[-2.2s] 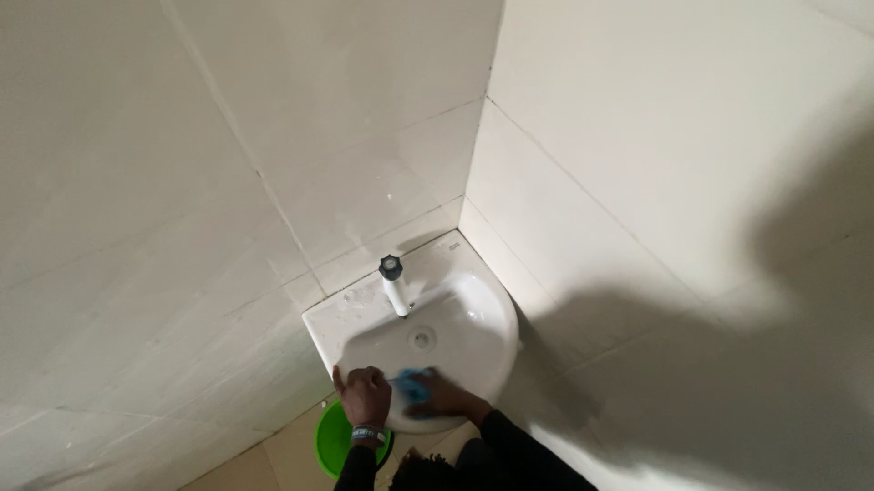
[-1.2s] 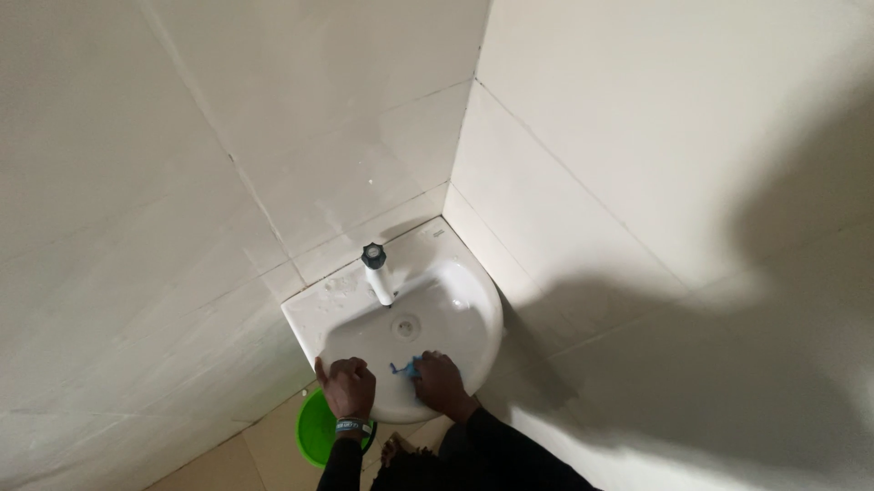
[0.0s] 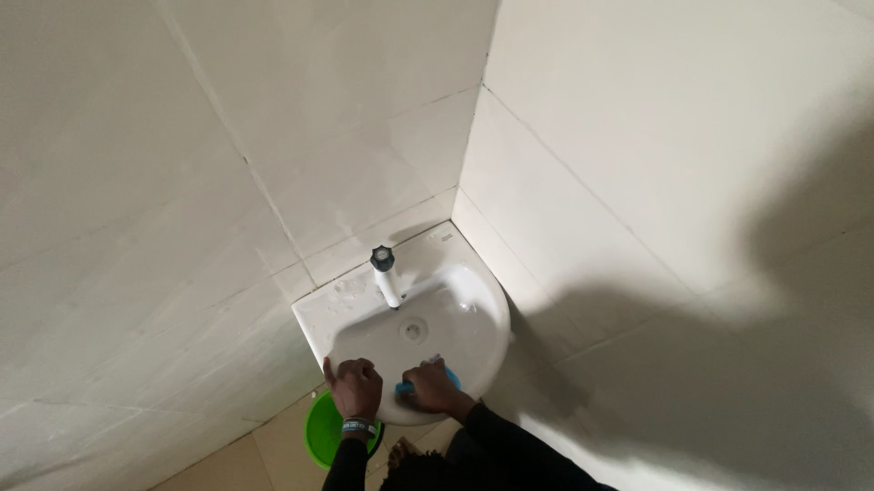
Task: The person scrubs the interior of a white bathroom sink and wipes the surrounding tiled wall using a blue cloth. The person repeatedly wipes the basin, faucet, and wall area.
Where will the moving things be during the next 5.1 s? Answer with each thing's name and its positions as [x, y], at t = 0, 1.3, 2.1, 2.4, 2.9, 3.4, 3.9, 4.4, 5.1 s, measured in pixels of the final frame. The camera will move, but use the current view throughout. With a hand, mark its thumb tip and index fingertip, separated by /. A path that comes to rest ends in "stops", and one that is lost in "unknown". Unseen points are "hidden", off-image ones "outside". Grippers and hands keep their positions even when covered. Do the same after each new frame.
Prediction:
blue cloth: [434, 379] [420, 355] [422, 360] [388, 350] [397, 344] [416, 344] [423, 337] [431, 348] [488, 316]
left hand: [365, 367]/[371, 370] [369, 367]/[375, 372] [365, 366]/[370, 362] [362, 365]/[364, 354] [369, 366]/[368, 360] [380, 372]/[378, 365] [414, 380]/[396, 354] [409, 386]/[394, 365] [428, 386]/[416, 370]
right hand: [402, 399]/[411, 390] [403, 393]/[399, 361] [405, 397]/[401, 369] [376, 393]/[364, 365] [379, 387]/[372, 358] [399, 380]/[394, 348] [406, 380]/[400, 343] [423, 381]/[415, 371] [478, 342]/[476, 331]

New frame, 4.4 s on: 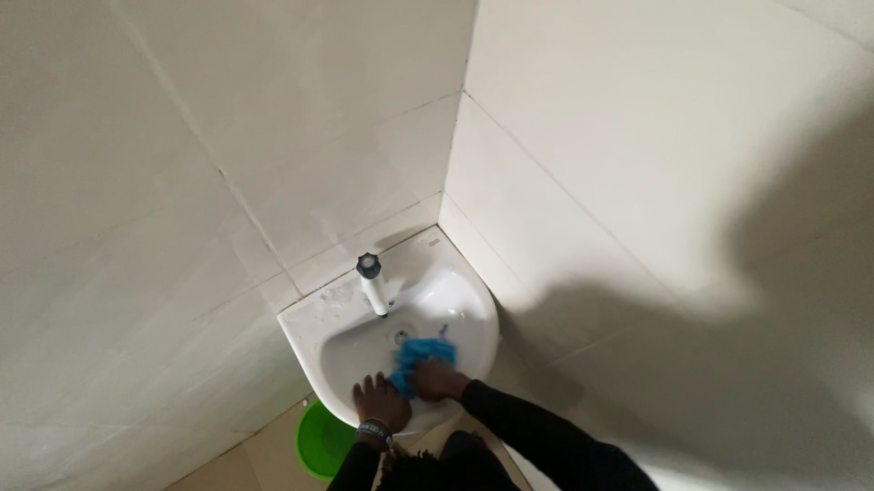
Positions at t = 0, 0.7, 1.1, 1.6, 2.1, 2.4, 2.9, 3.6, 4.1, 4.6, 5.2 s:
blue cloth: [423, 359] [480, 325] [478, 333] [481, 322] [445, 338] [455, 330] [468, 281] [473, 288] [457, 265] [450, 261] [448, 260]
left hand: [402, 398]/[387, 377] [421, 397]/[409, 381] [441, 398]/[430, 387] [438, 397]/[432, 385] [447, 359]/[449, 340] [450, 330]/[442, 312] [488, 296]/[465, 270] [491, 310]/[486, 282] [459, 277]/[458, 260] [454, 274]/[458, 258] [456, 275]/[458, 251]
right hand: [416, 392]/[408, 382] [470, 351]/[468, 340] [470, 349]/[472, 329] [476, 350]/[467, 335] [451, 350]/[457, 322] [474, 335]/[506, 316] [469, 334]/[492, 317] [471, 330]/[489, 314] [471, 327]/[492, 311] stops

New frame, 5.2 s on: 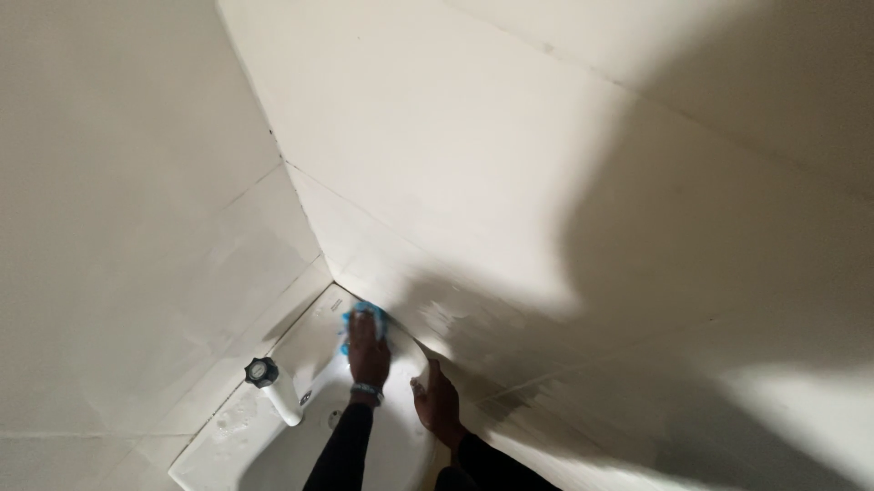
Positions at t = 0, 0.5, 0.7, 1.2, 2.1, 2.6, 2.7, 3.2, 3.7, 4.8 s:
blue cloth: [363, 325] [355, 314] [347, 318] [368, 329] [361, 322] [355, 314] [346, 308] [342, 304] [346, 306] [341, 313]
left hand: [378, 336]/[370, 311] [363, 320]/[349, 307] [362, 326]/[352, 313] [366, 365]/[380, 334] [368, 340]/[368, 320] [376, 323]/[366, 309] [365, 316]/[354, 301] [360, 322]/[352, 299] [367, 323]/[358, 309] [362, 332]/[356, 313]
right hand: [412, 381]/[427, 357] [415, 382]/[426, 347] [412, 383]/[413, 348] [413, 375]/[405, 370] stops

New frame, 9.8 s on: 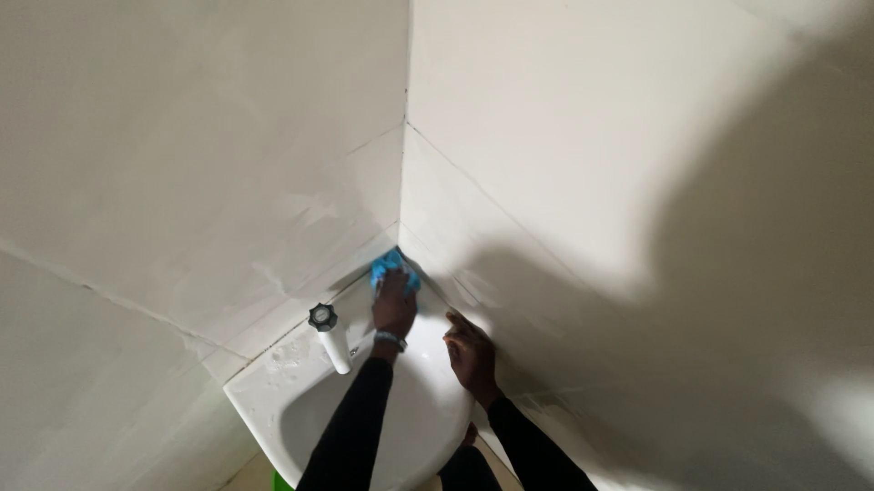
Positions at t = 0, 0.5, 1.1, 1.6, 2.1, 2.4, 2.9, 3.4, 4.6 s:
blue cloth: [393, 271] [408, 279] [395, 265] [401, 266] [377, 280] [367, 289] [376, 289] [374, 316] [321, 312]
left hand: [411, 289]/[408, 274] [422, 300]/[421, 282] [409, 283]/[408, 268] [417, 285]/[416, 268] [404, 290]/[393, 278] [393, 300]/[382, 288] [401, 301]/[391, 287] [389, 344]/[389, 318] [349, 372]/[341, 360]
right hand: [450, 343]/[448, 340] [450, 342]/[448, 340] [452, 339]/[450, 338] [453, 339]/[450, 336] [453, 338]/[451, 335] [454, 337]/[452, 337] [452, 337]/[451, 338] [453, 339]/[451, 339] [318, 307]/[321, 291]

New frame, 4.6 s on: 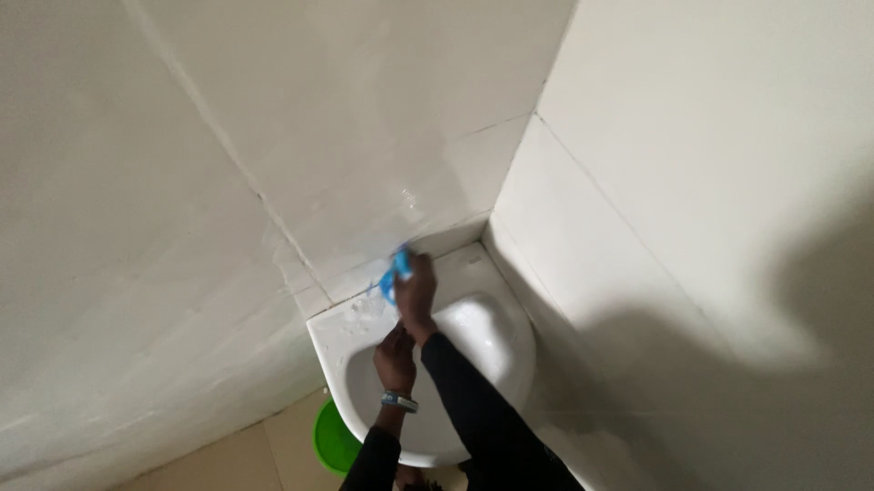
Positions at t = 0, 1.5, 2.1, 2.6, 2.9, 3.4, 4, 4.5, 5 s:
blue cloth: [397, 273] [419, 296] [403, 308] [383, 303] [357, 316] [358, 307] [329, 320] [352, 315] [375, 297]
left hand: [409, 334]/[403, 322] [406, 340]/[407, 329] [403, 359]/[410, 355] [361, 363]/[356, 329] [361, 354]/[350, 329] [356, 350]/[351, 352] [356, 354]/[340, 352] [360, 351]/[338, 330] [363, 350]/[347, 322]
right hand: [395, 268]/[402, 254] [414, 298]/[424, 292] [404, 341]/[404, 306] [386, 339]/[378, 298] [363, 349]/[343, 320] [366, 334]/[342, 303] [329, 340]/[306, 324] [364, 346]/[340, 320] [372, 335]/[370, 303]

